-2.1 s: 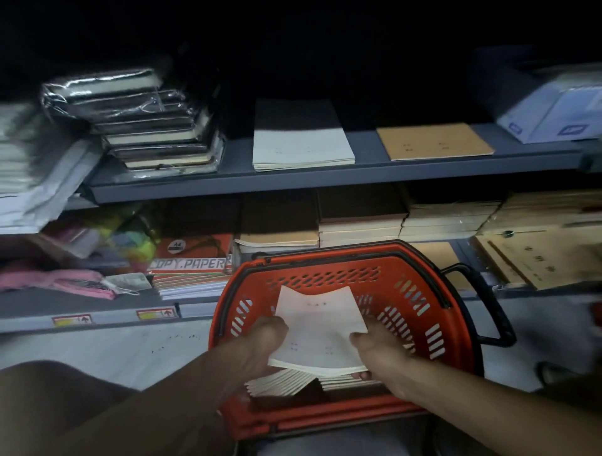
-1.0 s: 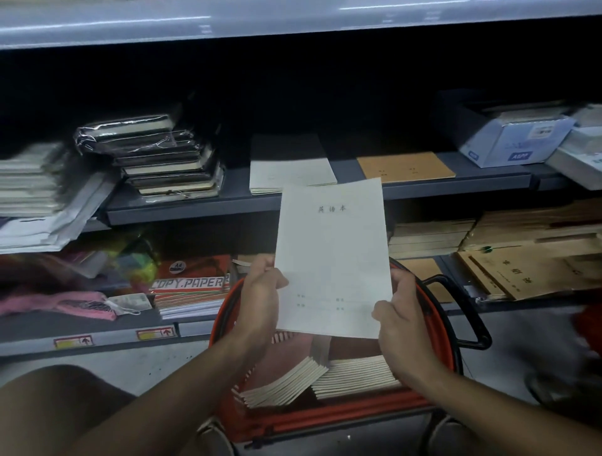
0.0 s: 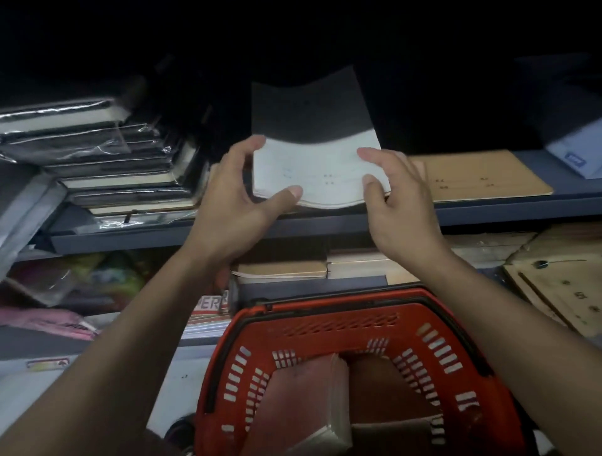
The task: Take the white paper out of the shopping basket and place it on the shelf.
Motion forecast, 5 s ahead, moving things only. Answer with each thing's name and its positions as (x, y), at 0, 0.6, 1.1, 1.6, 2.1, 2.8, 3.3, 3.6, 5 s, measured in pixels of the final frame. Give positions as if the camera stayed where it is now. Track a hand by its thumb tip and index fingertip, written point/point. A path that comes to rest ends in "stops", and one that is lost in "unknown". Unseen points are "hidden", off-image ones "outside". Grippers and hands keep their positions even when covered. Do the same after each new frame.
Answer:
bunch of white notebooks: (313, 143) (305, 159) stops
left hand: (298, 188)/(264, 141) (298, 204)/(258, 157) (294, 207)/(256, 163) (275, 217)/(249, 174) (258, 260)/(230, 210) (275, 310)/(259, 264) (287, 351)/(281, 323) (279, 387)/(273, 367) unknown
right hand: (372, 175)/(362, 152) (334, 199)/(351, 163) (335, 199)/(354, 161) (358, 224)/(382, 178) (380, 276)/(390, 230) (376, 310)/(380, 264) (339, 347)/(343, 318) (329, 378)/(330, 356) unknown

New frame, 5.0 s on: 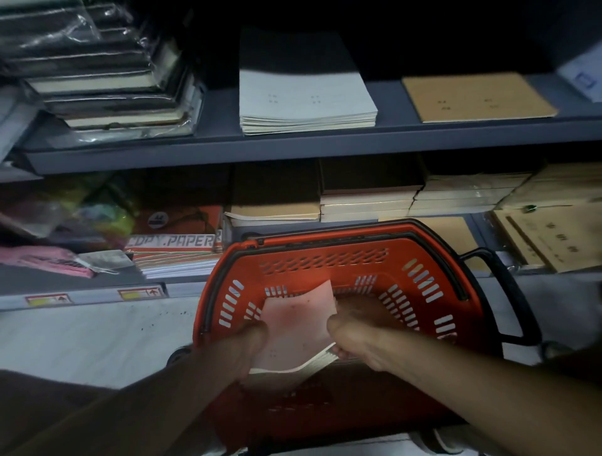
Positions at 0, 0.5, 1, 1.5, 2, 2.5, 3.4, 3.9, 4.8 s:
bunch of white notebooks: hidden (309, 322) (330, 314) (346, 269) (335, 193) (316, 71) (299, 67) stops

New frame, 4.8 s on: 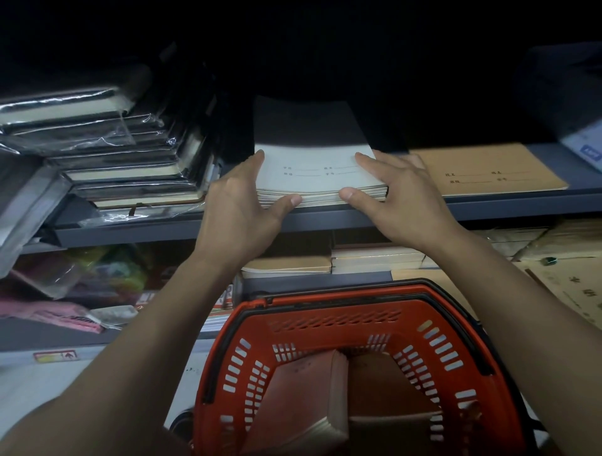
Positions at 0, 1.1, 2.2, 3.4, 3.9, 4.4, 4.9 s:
bunch of white notebooks: (296, 399) (296, 399) (296, 399) (303, 391) (303, 390) (313, 380) (332, 391)
left hand: (298, 192)/(260, 149) (270, 230)/(242, 183) (295, 309)/(285, 268) (280, 402)/(268, 401) unknown
right hand: (345, 187)/(363, 151) (386, 229)/(403, 179) (359, 319)/(361, 275) (315, 393)/(331, 386) (346, 385)/(344, 383) (363, 395)/(355, 386) (390, 444)/(367, 415)

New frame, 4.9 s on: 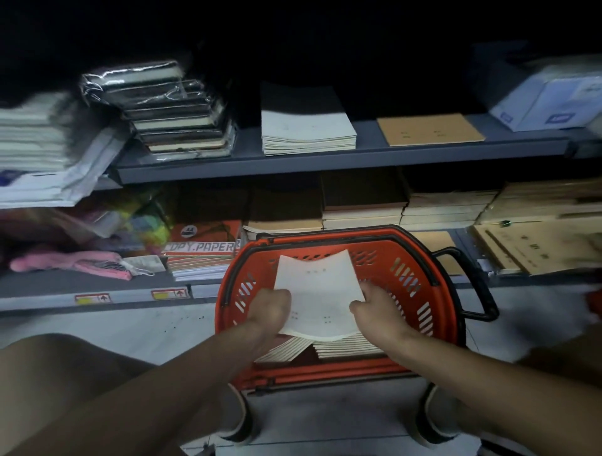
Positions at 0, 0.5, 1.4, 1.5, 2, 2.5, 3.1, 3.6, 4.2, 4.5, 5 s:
bunch of white notebooks: (318, 296) (331, 260) (319, 144) (317, 129) (307, 87) (305, 98) (302, 108) stops
left hand: (286, 302)/(293, 306) (297, 279)/(297, 256) (281, 193)/(268, 150) (280, 178)/(259, 134) (288, 123)/(271, 92) (298, 128)/(272, 91) (298, 134)/(266, 101) (296, 136)/(265, 99) (285, 159)/(261, 110) (282, 165)/(253, 120) (285, 190)/(258, 138)
right hand: (355, 308)/(341, 297) (363, 301)/(359, 258) (359, 204)/(376, 145) (358, 185)/(371, 133) (344, 120)/(342, 93) (339, 111)/(341, 93) (320, 133)/(337, 110) (319, 136)/(339, 109) (333, 151)/(355, 111) (350, 161)/(367, 124) (356, 185)/(366, 149)

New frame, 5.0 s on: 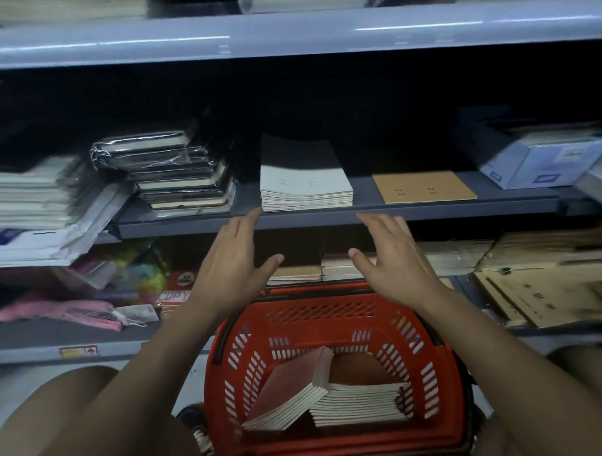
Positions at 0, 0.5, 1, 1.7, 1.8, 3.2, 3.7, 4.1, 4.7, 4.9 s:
bunch of white notebooks: (286, 383) (286, 383) (286, 383) (292, 380) (293, 379) (311, 369) (335, 358) (337, 307) (322, 217) (315, 192)
left hand: (282, 252)/(257, 201) (291, 279)/(274, 234) (287, 314)/(282, 283) (282, 399)/(267, 399) (279, 395)/(267, 391) (276, 370)/(276, 367) (306, 380)/(304, 329) (306, 347)/(300, 298) (280, 262)/(272, 211) (275, 226)/(264, 181)
right hand: (353, 246)/(362, 210) (335, 276)/(338, 242) (311, 317)/(312, 289) (303, 365)/(317, 366) (304, 366)/(317, 366) (345, 383)/(333, 365) (368, 390)/(358, 345) (379, 357)/(384, 309) (372, 261)/(378, 227) (366, 227)/(359, 204)

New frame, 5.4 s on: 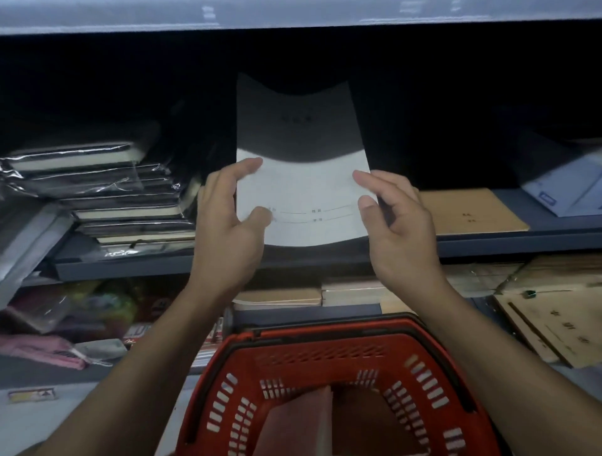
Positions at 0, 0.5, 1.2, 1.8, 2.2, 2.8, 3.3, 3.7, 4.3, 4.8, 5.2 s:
bunch of white notebooks: (301, 165) (305, 176) (302, 182) (301, 181) (305, 186) stops
bunch of white notebooks: (296, 425) (296, 425) (296, 425) (296, 425) (296, 425) (296, 425) (296, 425) (296, 425) (292, 437) (295, 434) (304, 426)
left hand: (263, 210)/(261, 162) (272, 196)/(257, 172) (296, 221)/(255, 177) (283, 231)/(250, 180) (280, 265)/(238, 201) (271, 327)/(228, 251) (285, 341)/(257, 280) (273, 386)/(276, 359) outside/(253, 442) (257, 438)/(245, 440) unknown
right hand: (366, 200)/(356, 176) (340, 198)/(346, 173) (326, 222)/(349, 185) (338, 229)/(352, 189) (358, 263)/(381, 211) (370, 330)/(388, 262) (343, 346)/(355, 289) (317, 387)/(318, 349) (304, 429)/(317, 423) (313, 428)/(325, 427) (341, 443)/(337, 422)

